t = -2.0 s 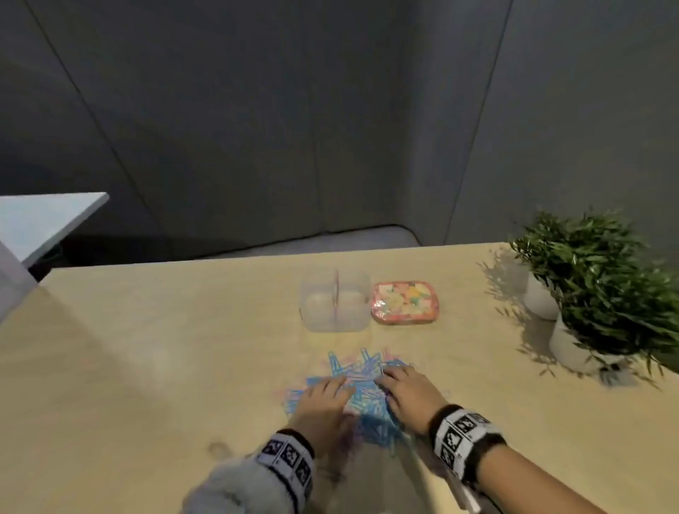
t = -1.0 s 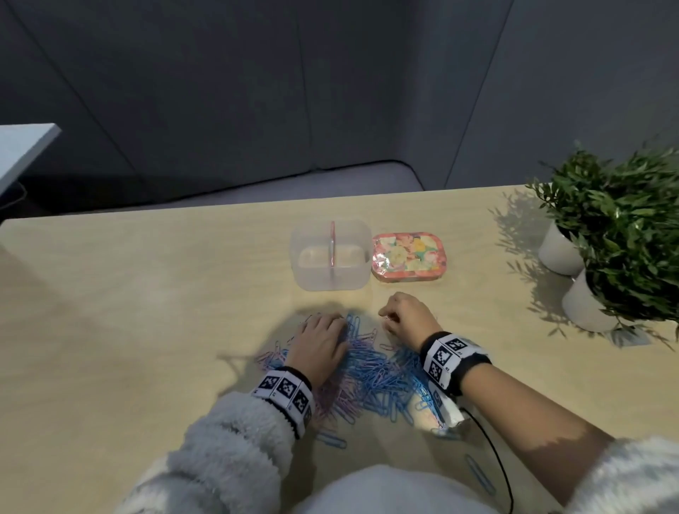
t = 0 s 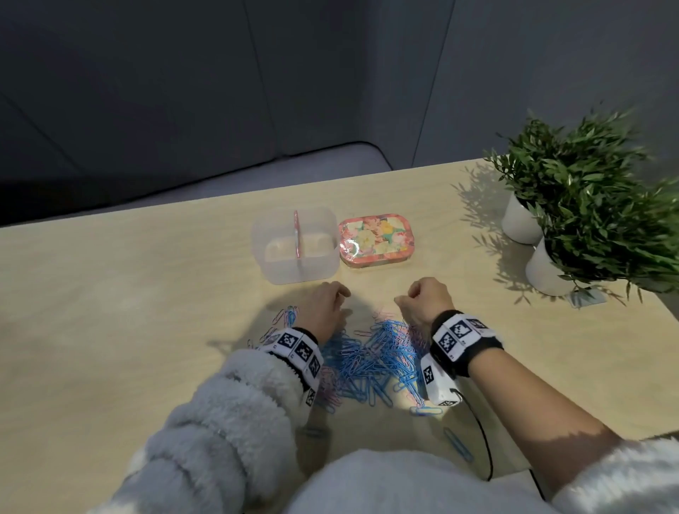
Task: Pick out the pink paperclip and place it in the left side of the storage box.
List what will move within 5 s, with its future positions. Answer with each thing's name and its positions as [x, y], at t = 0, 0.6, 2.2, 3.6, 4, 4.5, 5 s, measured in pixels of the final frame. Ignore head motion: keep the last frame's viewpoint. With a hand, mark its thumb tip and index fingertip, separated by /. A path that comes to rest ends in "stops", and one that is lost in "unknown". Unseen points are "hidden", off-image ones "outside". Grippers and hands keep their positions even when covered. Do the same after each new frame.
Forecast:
few blue paperclips: hidden hidden hidden [435, 323] [471, 333] stops
left hand: [345, 299]/[346, 296] [389, 333]/[388, 328] [321, 291]/[324, 299] [367, 352]/[361, 348] [390, 339]/[390, 326] [370, 313]/[371, 309] [386, 321]/[383, 319]
right hand: [401, 298]/[408, 304] [446, 308]/[436, 307] [318, 218]/[301, 216] [441, 332]/[444, 335] [444, 378]/[458, 371] [452, 351]/[463, 360] [452, 313]/[458, 319]

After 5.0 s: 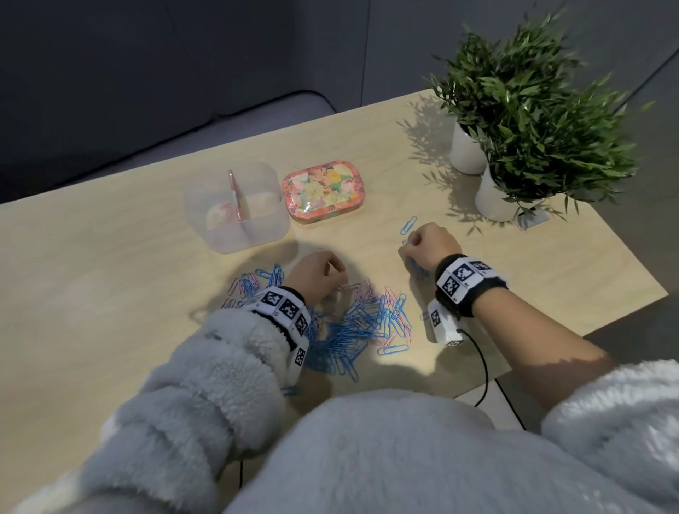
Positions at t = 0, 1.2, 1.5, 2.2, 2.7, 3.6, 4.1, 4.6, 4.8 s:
left hand: [345, 272]/[341, 271] [325, 258]/[320, 261] [344, 277]/[340, 271] [358, 259]/[349, 268] [344, 271]/[343, 270] [176, 173]/[195, 186] [273, 288]/[279, 285] [356, 343]/[360, 337] [343, 341]/[344, 338]
right hand: [409, 254]/[414, 258] [369, 273]/[374, 279] [364, 285]/[359, 286] [397, 277]/[399, 278] [388, 283]/[390, 287] [231, 180]/[222, 179] [300, 199]/[290, 205] [406, 329]/[409, 326] [413, 325]/[408, 318]

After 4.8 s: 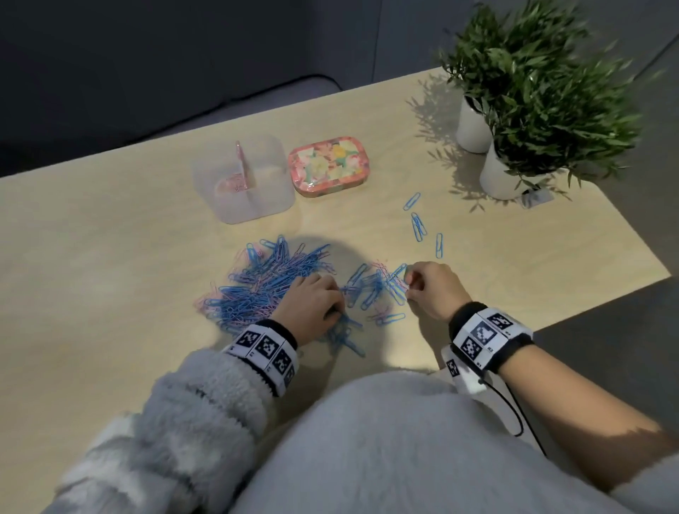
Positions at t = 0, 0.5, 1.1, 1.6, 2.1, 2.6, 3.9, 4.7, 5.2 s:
bunch of pink paperclips: [412, 282] [439, 258] hidden hidden [406, 279] hidden hidden hidden hidden
left hand: [342, 308]/[344, 306] [381, 281]/[375, 272] [367, 253]/[359, 246] [364, 251]/[367, 250] [346, 252]/[340, 259] [345, 288]/[332, 287] [343, 267]/[336, 274] [344, 265]/[347, 264] [340, 252]/[331, 257]
right hand: [412, 297]/[407, 289] [444, 257]/[430, 259] [388, 259]/[386, 262] [402, 255]/[401, 264] [406, 270]/[394, 275] [384, 308]/[381, 314] [372, 302]/[370, 300] [389, 271]/[373, 275] [378, 264]/[366, 266]

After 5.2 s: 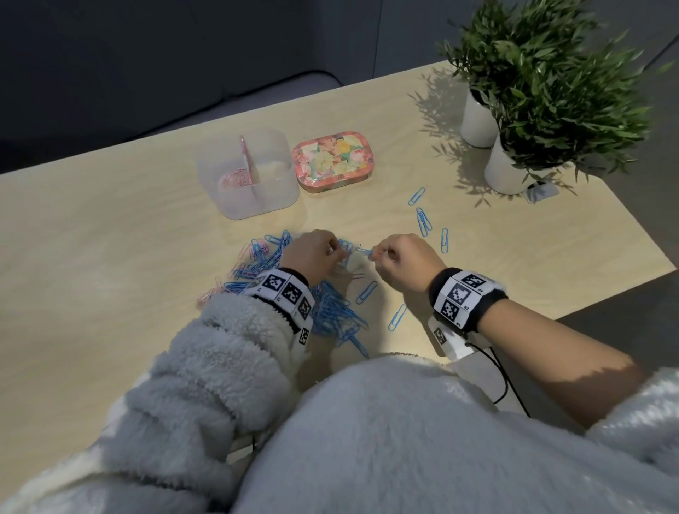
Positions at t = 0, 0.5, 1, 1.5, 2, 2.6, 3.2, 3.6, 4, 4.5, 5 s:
small bunch of blue paperclips: hidden hidden hidden hidden [324, 245] [324, 245] [324, 245] [324, 245] [325, 243] [344, 221] [342, 210]
left hand: [346, 247]/[336, 252] [235, 167]/[251, 179] [212, 161]/[225, 157] [240, 260]/[253, 259] [312, 276]/[310, 271] [297, 257]/[298, 259] [319, 268]/[317, 267] [314, 267]/[318, 264] [301, 252]/[304, 254] [293, 241]/[283, 259] [313, 273]/[308, 270]
right hand: [384, 259]/[371, 261] [359, 271]/[363, 274] [265, 148]/[266, 154] [202, 135]/[196, 157] [347, 253]/[343, 256] [357, 262]/[356, 265] [347, 272]/[345, 272] [358, 266]/[353, 268] [324, 231]/[330, 234] [366, 221]/[358, 221] [351, 251]/[355, 253]

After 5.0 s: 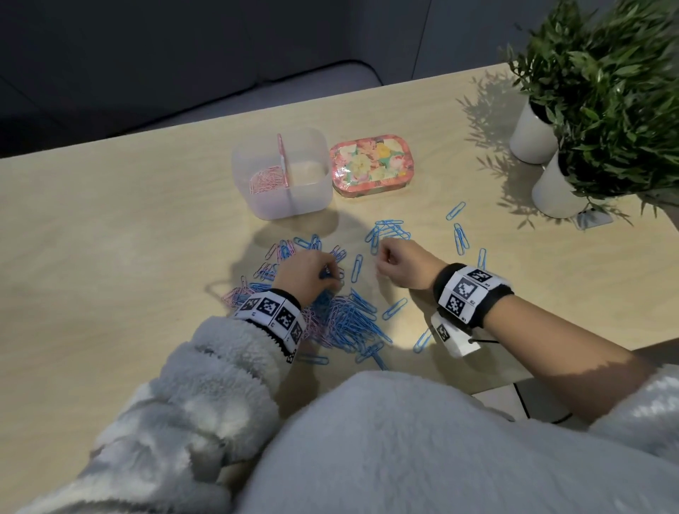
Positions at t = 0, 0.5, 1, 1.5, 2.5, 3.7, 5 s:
left hand: [340, 282]/[335, 279] [326, 253]/[324, 252] [320, 227]/[317, 229] [320, 268]/[317, 265] [310, 243]/[305, 250] [300, 241]/[294, 247] [273, 209]/[279, 209]
right hand: [381, 263]/[386, 266] [338, 262]/[343, 264] [370, 251]/[371, 252] [335, 249]/[332, 245] [371, 264]/[374, 264] [347, 197]/[346, 204] [319, 246]/[309, 244]

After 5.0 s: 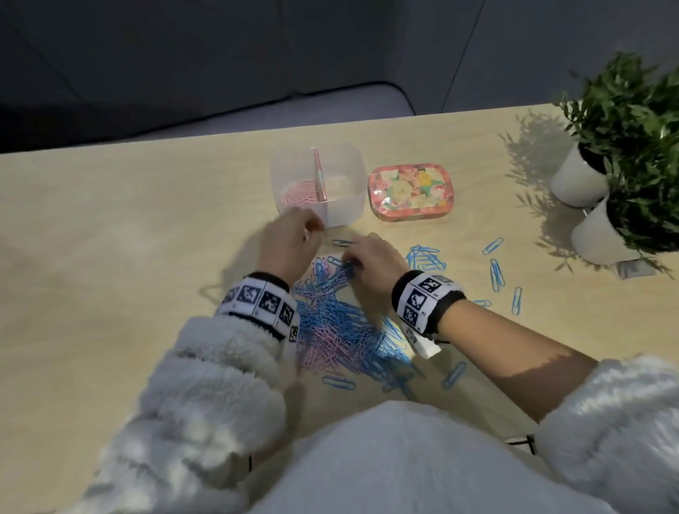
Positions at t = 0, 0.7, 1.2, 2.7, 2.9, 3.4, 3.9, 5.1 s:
left hand: [317, 227]/[322, 227] [332, 262]/[335, 258] [341, 273]/[335, 272] [303, 253]/[304, 258] [285, 242]/[296, 245] [323, 257]/[320, 255] [316, 258]/[311, 261] [259, 305]/[260, 299]
right hand: [354, 267]/[344, 264] [374, 307]/[369, 302] [371, 262]/[361, 263] [372, 272]/[365, 272] [363, 271]/[360, 269] [362, 268]/[369, 275] [355, 275]/[356, 276] [297, 183]/[287, 168]

